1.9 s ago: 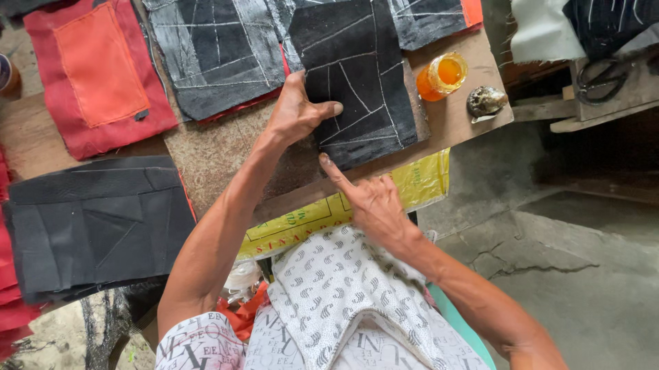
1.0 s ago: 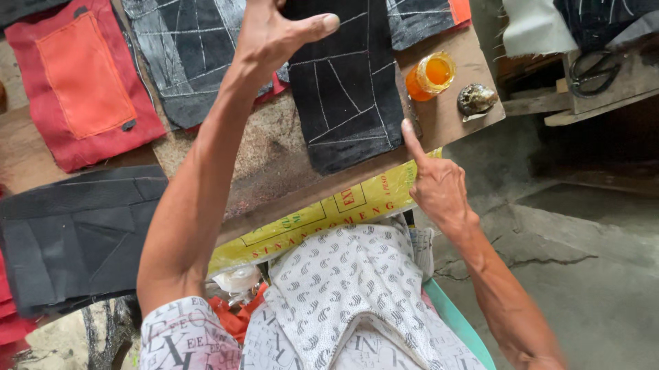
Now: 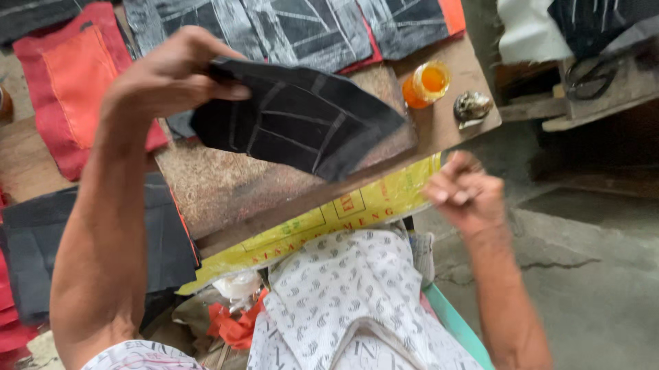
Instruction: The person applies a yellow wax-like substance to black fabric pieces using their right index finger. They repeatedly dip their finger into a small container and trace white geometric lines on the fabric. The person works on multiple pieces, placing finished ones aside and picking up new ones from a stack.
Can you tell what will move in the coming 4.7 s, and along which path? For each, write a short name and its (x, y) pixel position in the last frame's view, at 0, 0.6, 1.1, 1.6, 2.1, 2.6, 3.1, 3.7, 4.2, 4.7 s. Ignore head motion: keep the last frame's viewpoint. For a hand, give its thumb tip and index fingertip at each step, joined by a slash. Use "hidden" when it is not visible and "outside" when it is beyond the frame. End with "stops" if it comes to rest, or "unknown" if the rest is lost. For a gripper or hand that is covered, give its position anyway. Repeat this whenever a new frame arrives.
black fabric piece with white stitched lines: (299, 118) (322, 116) (332, 123) stops
left hand: (232, 98)/(250, 93) (280, 139)/(281, 123) (303, 155)/(290, 113) (297, 158)/(282, 103) (283, 149)/(272, 116) (274, 142)/(270, 115) stops
right hand: (458, 182)/(450, 154) (462, 100)/(432, 90) (470, 109)/(440, 97) (387, 204)/(389, 145) (372, 208)/(375, 148) (381, 195)/(383, 140) (365, 199)/(352, 148) (328, 228)/(288, 184) (347, 214)/(312, 179) (369, 206)/(334, 166)

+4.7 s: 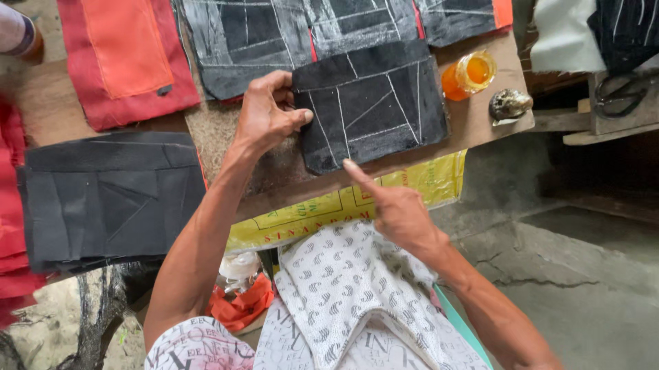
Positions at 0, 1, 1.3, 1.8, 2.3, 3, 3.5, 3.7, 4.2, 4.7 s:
black fabric piece with white stitched lines: (370, 106) (364, 112) (368, 113) (370, 114) (370, 112) (367, 111) (367, 112) (368, 112) (363, 109) (384, 72)
left hand: (310, 113)/(307, 91) (329, 85)/(340, 49) (330, 85)/(344, 69) (328, 84)/(350, 68) (323, 82)/(346, 68) (322, 82)/(346, 66) (334, 85)/(347, 69) (349, 85)/(353, 50) (350, 86)/(358, 66) (352, 84)/(357, 60)
right hand: (394, 197)/(367, 151) (476, 127)/(454, 109) (515, 103)/(490, 95) (422, 185)/(420, 123) (342, 203)/(314, 154) (377, 210)/(347, 168) (413, 196)/(395, 161) (464, 168)/(440, 150) (503, 104)/(477, 84) (517, 107)/(494, 74)

